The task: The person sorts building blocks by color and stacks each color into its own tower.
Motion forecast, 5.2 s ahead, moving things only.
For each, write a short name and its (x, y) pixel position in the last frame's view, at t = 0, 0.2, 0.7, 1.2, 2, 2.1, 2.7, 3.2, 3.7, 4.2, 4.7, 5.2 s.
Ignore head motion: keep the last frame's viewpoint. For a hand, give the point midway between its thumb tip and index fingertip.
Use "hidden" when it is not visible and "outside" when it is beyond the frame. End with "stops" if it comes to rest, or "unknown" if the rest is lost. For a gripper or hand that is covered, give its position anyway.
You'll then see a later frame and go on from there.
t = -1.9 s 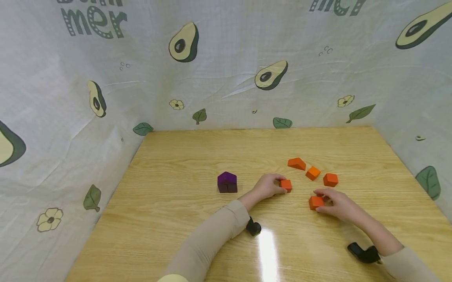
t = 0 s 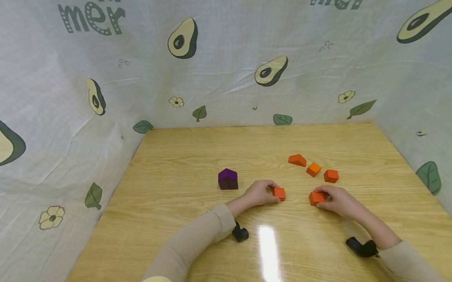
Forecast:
red-orange cube block: (316, 198) (315, 196) (307, 193) (298, 192) (291, 192) stops
right hand: (320, 202) (318, 200) (310, 196) (301, 194) (293, 195) (293, 195) (291, 196) (291, 197) (291, 197) (291, 197) (291, 197) (300, 184)

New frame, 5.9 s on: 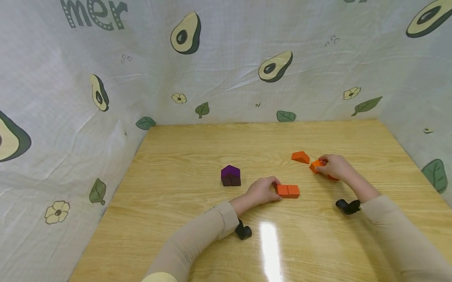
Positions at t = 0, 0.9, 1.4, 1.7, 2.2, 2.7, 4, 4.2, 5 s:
bright orange cube block: (316, 166) (316, 166) (315, 166) (314, 166) (310, 170) (304, 174) (285, 186) stops
right hand: (322, 165) (321, 167) (320, 167) (319, 168) (314, 172) (308, 176) (289, 187) stops

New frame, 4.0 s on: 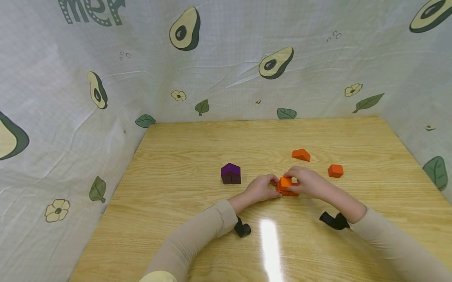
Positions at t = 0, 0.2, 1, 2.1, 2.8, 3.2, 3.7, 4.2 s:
right hand: (289, 185) (288, 186) (287, 187) (288, 186) (287, 186) (290, 183) (320, 165) (334, 163)

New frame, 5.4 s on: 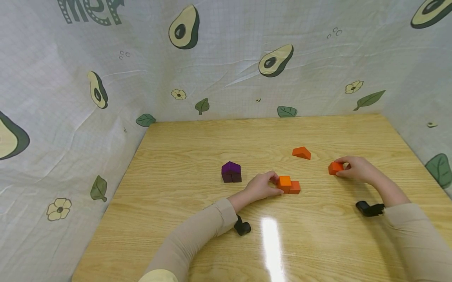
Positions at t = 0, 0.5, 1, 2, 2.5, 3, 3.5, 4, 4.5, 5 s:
red-orange cube block: (335, 168) (329, 171) (318, 174) (299, 181) (296, 182) stops
right hand: (341, 170) (334, 172) (323, 176) (303, 184) (299, 185) (299, 184) (299, 184) (298, 184) (308, 160) (312, 153)

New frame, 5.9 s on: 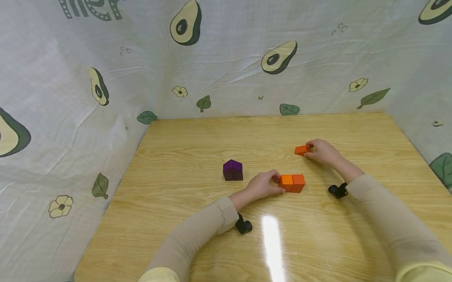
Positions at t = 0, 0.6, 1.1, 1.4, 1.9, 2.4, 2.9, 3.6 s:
orange triangular block: (303, 150) (304, 150) (302, 151) (299, 154) (295, 164) (292, 174) stops
right hand: (310, 150) (310, 150) (309, 153) (306, 156) (302, 166) (300, 176) stops

